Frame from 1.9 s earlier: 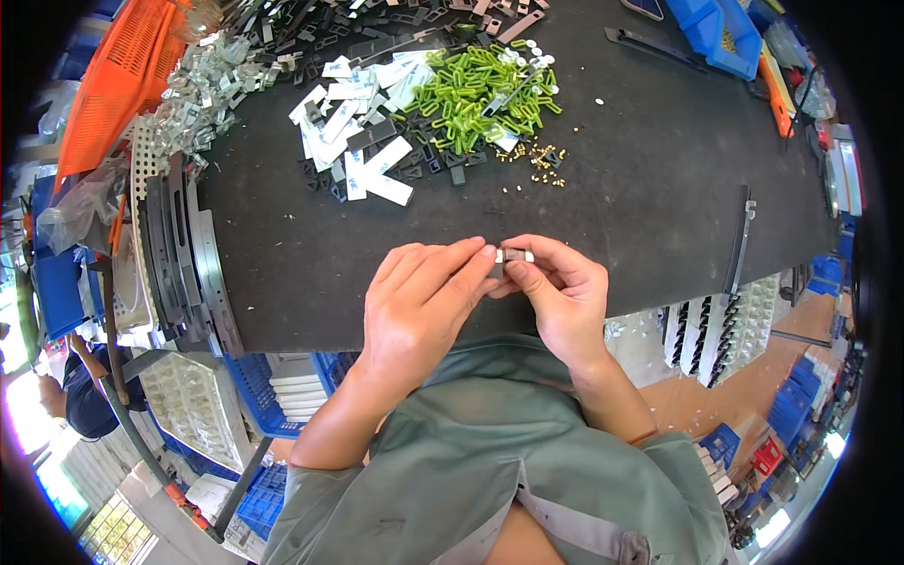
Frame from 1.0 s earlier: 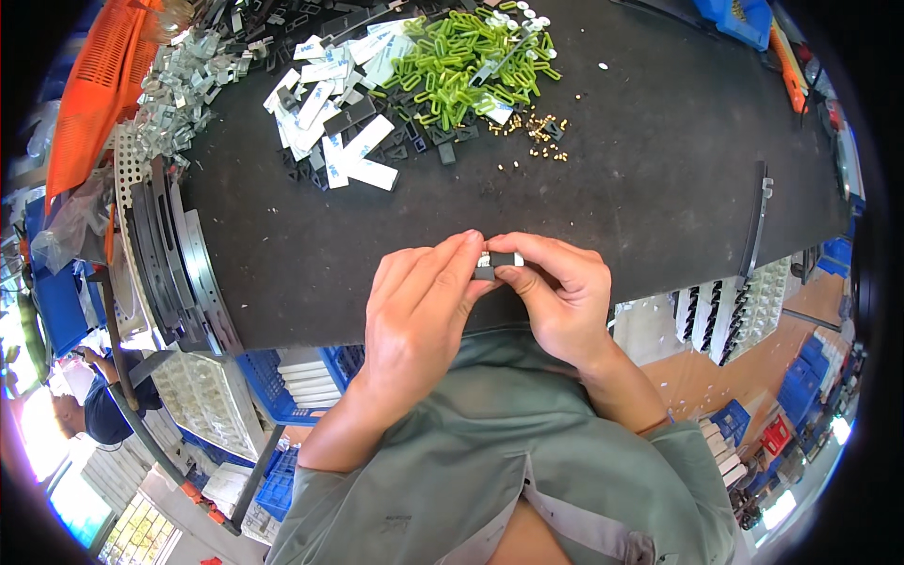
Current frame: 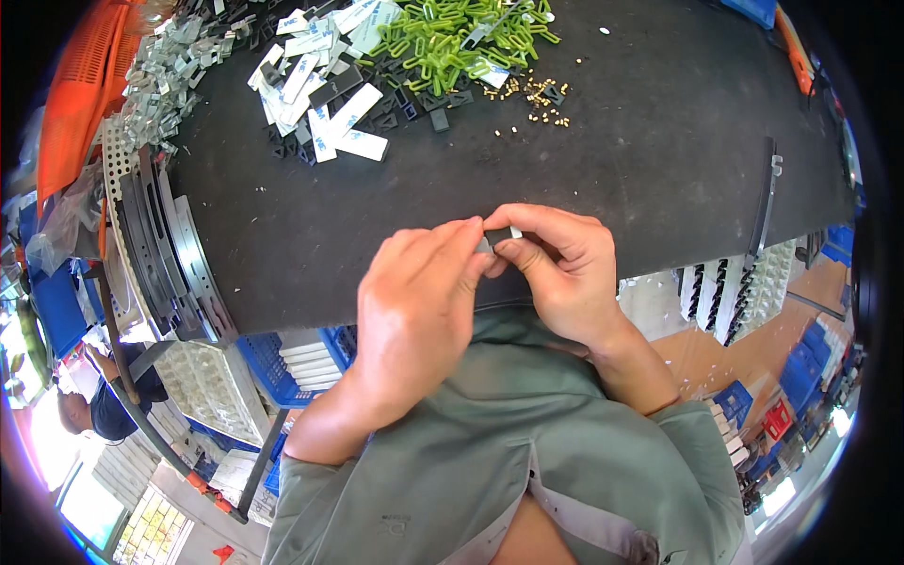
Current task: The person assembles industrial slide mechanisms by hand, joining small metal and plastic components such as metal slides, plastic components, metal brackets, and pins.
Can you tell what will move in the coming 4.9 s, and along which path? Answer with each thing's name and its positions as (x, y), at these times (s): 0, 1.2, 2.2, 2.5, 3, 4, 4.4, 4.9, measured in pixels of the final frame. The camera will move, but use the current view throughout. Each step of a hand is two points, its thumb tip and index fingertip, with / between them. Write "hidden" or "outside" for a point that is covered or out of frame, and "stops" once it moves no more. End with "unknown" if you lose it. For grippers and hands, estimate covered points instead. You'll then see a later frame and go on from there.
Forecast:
small metal bracket with black insert: (500, 236) (523, 246) (634, 184) (635, 190) (629, 190) (626, 187) stops
flat metal slide strip: (483, 246) (501, 252) (567, 168) (567, 171) (556, 174) (552, 175) (549, 188) (555, 191)
black plastic end piece: hidden hidden hidden hidden hidden (442, 201) (488, 200) (487, 214)
left hand: (476, 255)/(477, 223) (487, 266)/(485, 236) (392, 223)/(377, 206) (402, 83)/(398, 67) (374, 172)/(369, 155) (443, 205)/(444, 198) (499, 216)/(496, 151) (495, 228)/(490, 171)
right hand: (505, 240)/(488, 221) (515, 253)/(508, 234) (632, 186)/(631, 168) (630, 193)/(631, 174) (624, 194)/(627, 177) (620, 193)/(623, 172) (614, 197)/(615, 175) (624, 192)/(618, 172)

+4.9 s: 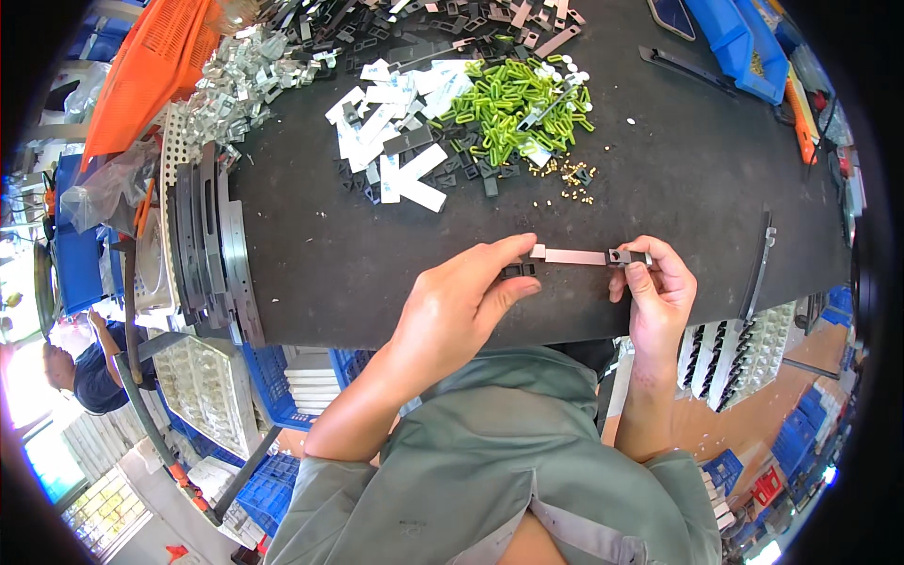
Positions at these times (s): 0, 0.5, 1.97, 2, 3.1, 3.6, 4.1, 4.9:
small metal bracket with black insert: (630, 257) (636, 263) (679, 255) (678, 254) hidden (673, 250) (672, 249) (659, 273)
flat metal slide strip: (575, 257) (581, 269) (635, 232) (634, 230) hidden (624, 227) (620, 230) (601, 262)
black plastic end piece: (518, 270) hidden (587, 205) (587, 204) hidden (574, 204) (571, 209) (550, 251)
long grey slide housing: hidden hidden (458, 282) (458, 282) (458, 282) (458, 282) (458, 282) (451, 255)
flat metal slide strip: hidden hidden hidden hidden hidden (563, 5) (520, 129) (520, 129)
left hand: (522, 283)/(525, 235) (531, 277)/(525, 253) (470, 260)/(473, 234) (478, 236)/(485, 212) (524, 83)/(523, 84) (564, 54)/(550, 42) (440, 268)/(446, 256) (422, 268)/(425, 260)
right hand: (630, 262)/(628, 245) (634, 265)/(633, 249) (681, 259)/(682, 242) (677, 258)/(679, 241) unknown

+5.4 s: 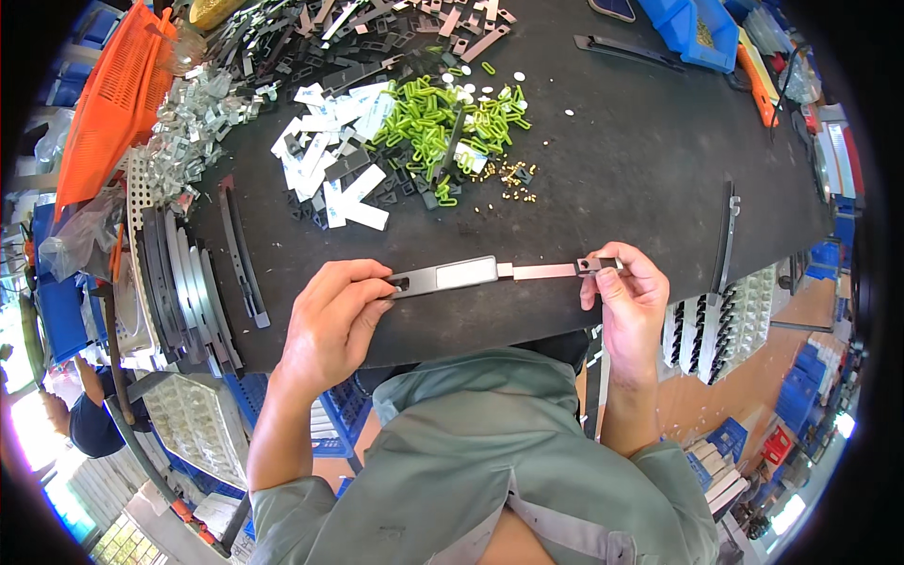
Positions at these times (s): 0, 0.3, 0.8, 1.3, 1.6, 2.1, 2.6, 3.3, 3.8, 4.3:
small metal bracket with black insert: (599, 264) (568, 286) (574, 294) hidden hidden hidden hidden hidden hidden hidden
long grey slide housing: (407, 284) (434, 298) (461, 320) (541, 320) (514, 338) (459, 292) (456, 292) (456, 292) (456, 292) (536, 270)
small cover plate with white adhesive backing: hidden hidden hidden hidden hidden hidden (423, 248) (508, 327) (370, 290) hidden
white backing paper strip: hidden hidden hidden hidden hidden hidden hidden hidden (422, 356) (383, 354)
left hand: (381, 303)/(383, 290) (417, 312)/(417, 301) (440, 346)/(493, 323) (511, 338)/(523, 320) (473, 350)/(461, 343) (335, 175)/(331, 163) (422, 248)/(413, 233) (486, 352)/(500, 323) (395, 328)/(374, 280) (448, 294)/(407, 278)
right hand: (601, 268)/(598, 249) (556, 294)/(555, 273) (554, 307)/(553, 285) (612, 313)/(605, 290) (591, 373)/(594, 338) (543, 275)/(535, 248) (543, 298)/(539, 267) (506, 337)/(511, 349) (437, 377)/(447, 370) (399, 325)/(387, 293)

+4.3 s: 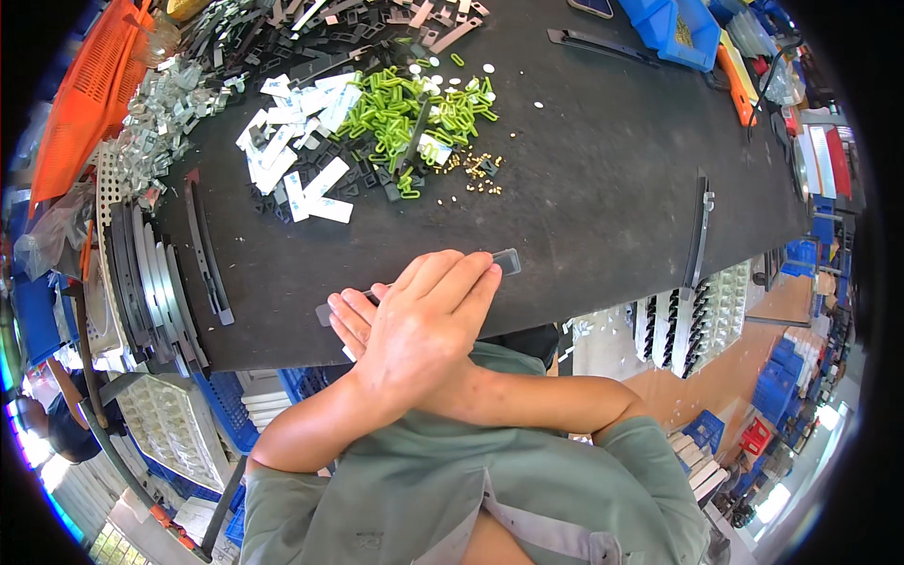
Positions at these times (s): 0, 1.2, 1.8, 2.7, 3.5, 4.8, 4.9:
long grey slide housing: (501, 263) (644, 255) stops
white backing paper strip: (349, 352) (369, 338) hidden hidden hidden hidden hidden
small metal bracket with black insert: hidden hidden (425, 310) (491, 287) (496, 277) (473, 297) (460, 302)
left hand: (412, 288)/(369, 273) (224, 205)/(210, 196) (418, 317)/(400, 276) (404, 207)/(395, 198) (374, 206)/(360, 207) (459, 317)/(472, 287) (454, 326)/(463, 300)
right hand: (364, 321)/(351, 289) (641, 250)/(648, 240) (425, 327)/(415, 264) (511, 276)/(485, 270) (509, 276)/(496, 258) (486, 299)/(467, 286) (475, 313)/(460, 294)

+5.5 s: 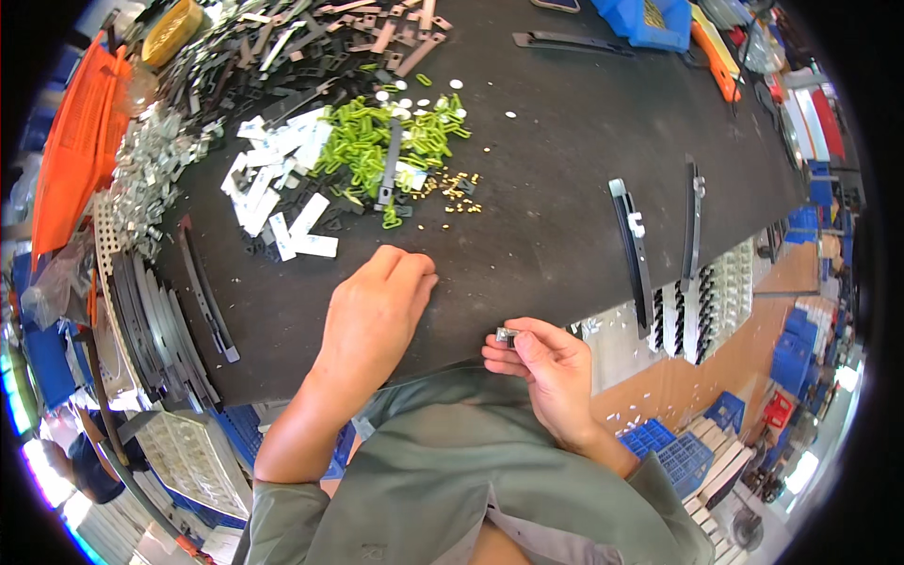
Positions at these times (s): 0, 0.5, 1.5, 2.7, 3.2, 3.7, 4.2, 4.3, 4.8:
small metal bracket with black insert: (507, 336) (512, 325) (523, 320) (447, 332) (506, 263) (497, 264) (488, 260) (484, 264) (497, 266)
left hand: (428, 280)/(424, 269) (427, 289)/(424, 279) (498, 337)/(509, 315) (424, 324)/(427, 315) (361, 284)/(359, 267) (421, 239)/(413, 232) (450, 257)/(448, 244) (468, 275)/(463, 261) (477, 298)/(475, 281)
right hand: (521, 334)/(508, 323) (531, 324)/(515, 311) (524, 322)/(514, 306) (445, 341)/(437, 321) (513, 268)/(505, 251) (498, 278)/(497, 252) (485, 285)/(491, 253) (484, 288)/(489, 256) (494, 297)/(499, 265)

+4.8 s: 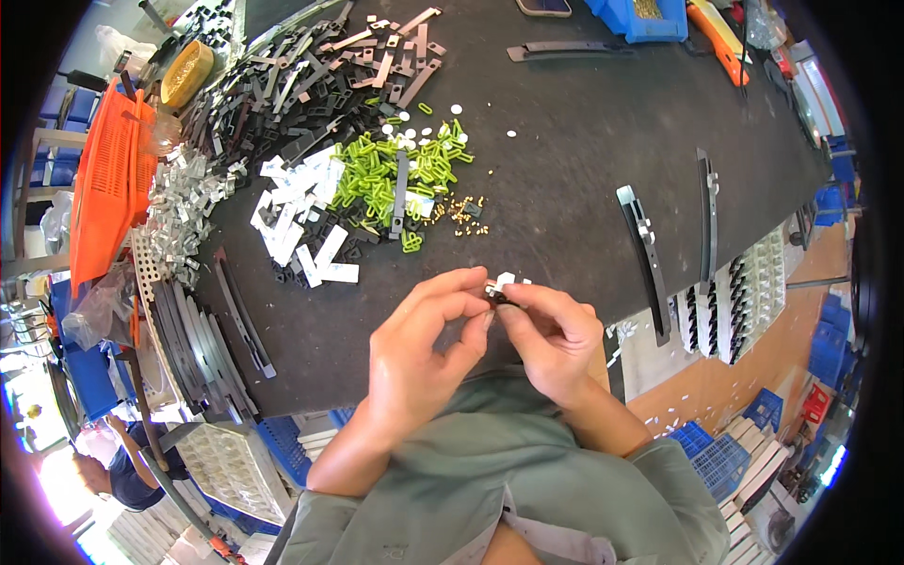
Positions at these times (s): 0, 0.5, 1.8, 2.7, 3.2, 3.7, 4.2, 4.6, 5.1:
small metal bracket with black insert: (501, 288) (474, 295) (492, 293) (498, 288) (492, 292) (486, 304) (488, 309) (490, 310) (502, 302)
flat metal slide strip: (400, 194) (400, 194) hidden (436, 311) (468, 311) (468, 318) (466, 316) (463, 318) (441, 324)
left hand: (483, 319)/(479, 304) (468, 306)/(460, 307) (369, 343)/(365, 333) (438, 324)/(429, 299) (464, 323)/(463, 298) (461, 329)/(465, 297) (463, 328)/(462, 305) (461, 337)/(458, 309) (257, 213)/(251, 209)
right hand: (502, 316)/(503, 286) (504, 301)/(483, 283) (491, 299)/(484, 284) (499, 293)/(489, 274) (493, 297)/(483, 278) (488, 306)/(479, 293) (494, 308)/(478, 295) (490, 313)/(476, 303) (498, 304)/(492, 294)

